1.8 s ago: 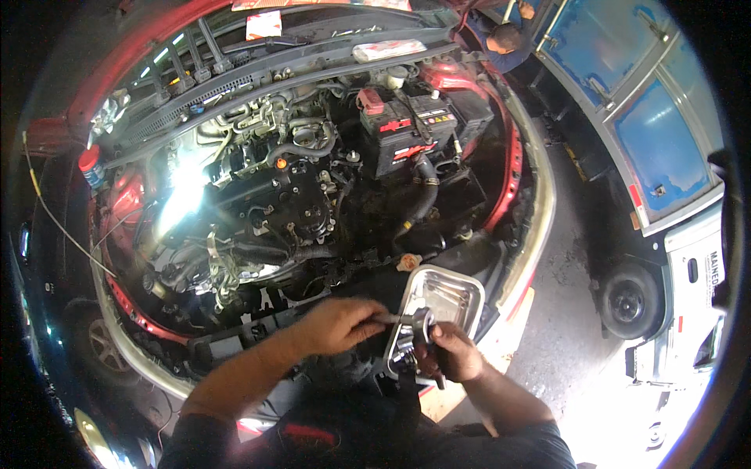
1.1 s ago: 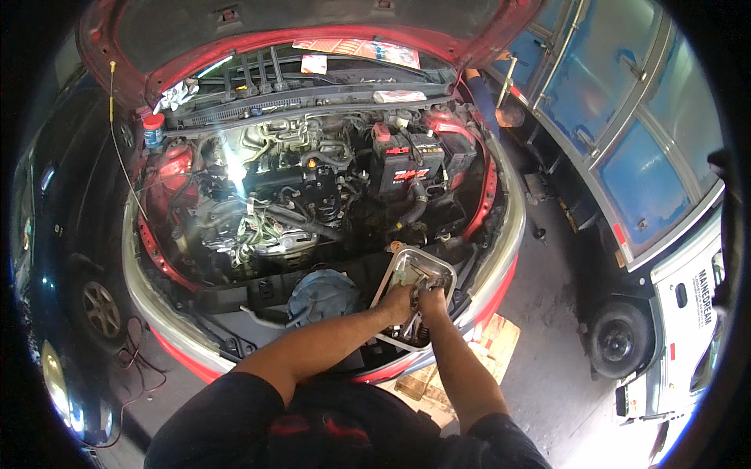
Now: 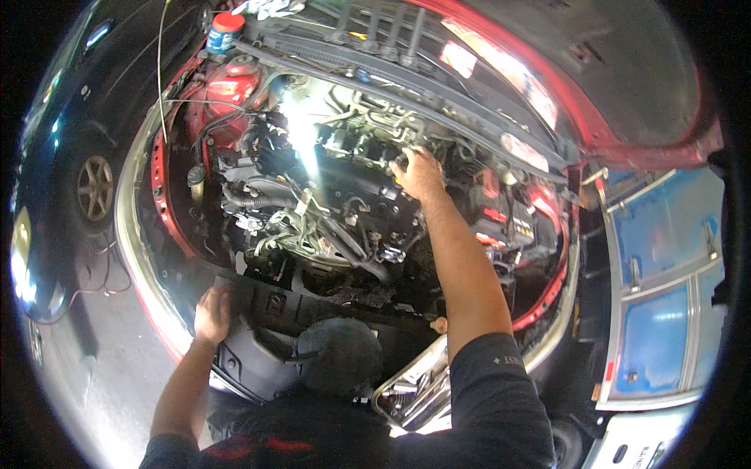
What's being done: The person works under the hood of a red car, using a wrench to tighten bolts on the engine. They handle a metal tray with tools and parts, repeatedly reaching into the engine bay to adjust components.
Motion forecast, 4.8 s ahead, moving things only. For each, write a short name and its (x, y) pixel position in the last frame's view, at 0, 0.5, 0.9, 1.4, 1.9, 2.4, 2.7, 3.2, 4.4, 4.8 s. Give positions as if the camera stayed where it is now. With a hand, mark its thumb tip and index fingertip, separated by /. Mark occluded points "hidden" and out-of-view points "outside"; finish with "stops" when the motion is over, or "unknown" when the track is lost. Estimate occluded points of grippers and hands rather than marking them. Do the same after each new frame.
curved black rubber hose: (429, 174) (429, 174) (429, 174) (429, 174) (441, 182) (439, 182) (433, 173) (419, 169) (419, 166) (419, 162)
left hand: (224, 297)/(225, 294) (225, 302)/(227, 296) (227, 302)/(228, 298) (228, 302)/(230, 298) (227, 299)/(231, 295) (417, 185)/(427, 172) (411, 178)/(411, 173) (400, 175)/(397, 170) (397, 175)/(393, 172) (392, 178)/(399, 172)
right hand: (393, 164)/(407, 151) (415, 210)/(428, 207) (399, 182)/(406, 173) (405, 187)/(406, 176) (433, 187)/(437, 177) (431, 192)/(434, 179) (423, 183)/(425, 171) (407, 174)/(411, 165) (402, 173)/(407, 177) (399, 171)/(404, 169)

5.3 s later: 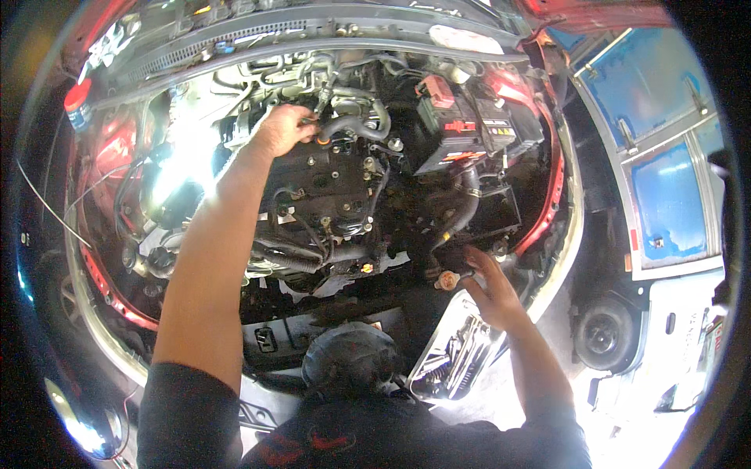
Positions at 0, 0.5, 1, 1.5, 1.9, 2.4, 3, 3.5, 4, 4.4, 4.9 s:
left hand: (316, 129)/(315, 120) (323, 130)/(315, 111) (323, 135)/(300, 128) (317, 147)/(304, 133) (253, 336)/(245, 311) (220, 362)/(209, 352) (211, 362)/(208, 350) (209, 361)/(205, 351) (208, 362)/(205, 353) (207, 360)/(203, 349) (202, 355)/(196, 343)
right hand: (466, 281)/(470, 250) (525, 335)/(535, 321) (521, 287)/(530, 280) (520, 284)/(527, 277) (518, 281)/(529, 270) (520, 274)/(527, 263) (512, 278)/(525, 261) (515, 278)/(524, 264) (514, 279)/(525, 264) (514, 279)/(525, 265) (529, 285)/(546, 274)

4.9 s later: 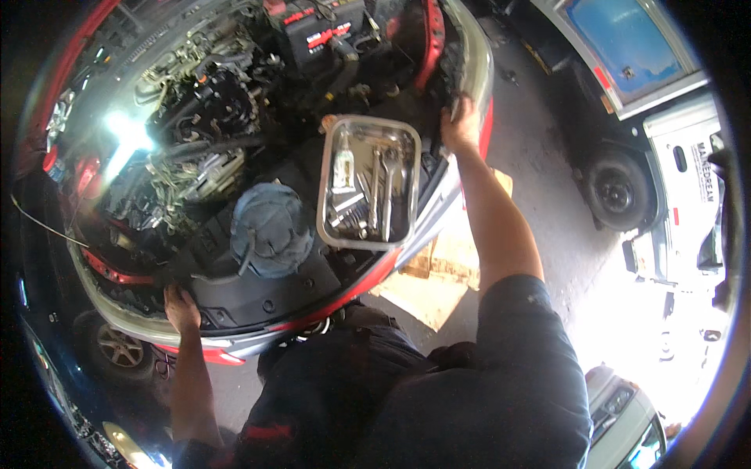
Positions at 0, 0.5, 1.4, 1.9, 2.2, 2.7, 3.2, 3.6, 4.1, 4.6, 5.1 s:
left hand: (180, 290)/(174, 283) (175, 268)/(171, 262) (216, 257)/(198, 255) (218, 260)/(203, 259) (224, 263)/(206, 261) (220, 262)/(202, 262) (227, 277)/(207, 277) (219, 286)/(201, 286) (289, 234)/(268, 232) (320, 264)/(300, 268) (296, 248)/(299, 248)
right hand: (447, 111)/(459, 93) (448, 411)/(443, 405) (483, 442)/(482, 435) (490, 428)/(491, 420) (512, 408)/(518, 398) (489, 405)/(488, 394) (508, 309)/(504, 293) (502, 298)/(500, 296) (477, 189)/(462, 175) (416, 114)/(406, 105) (412, 111)/(408, 105)

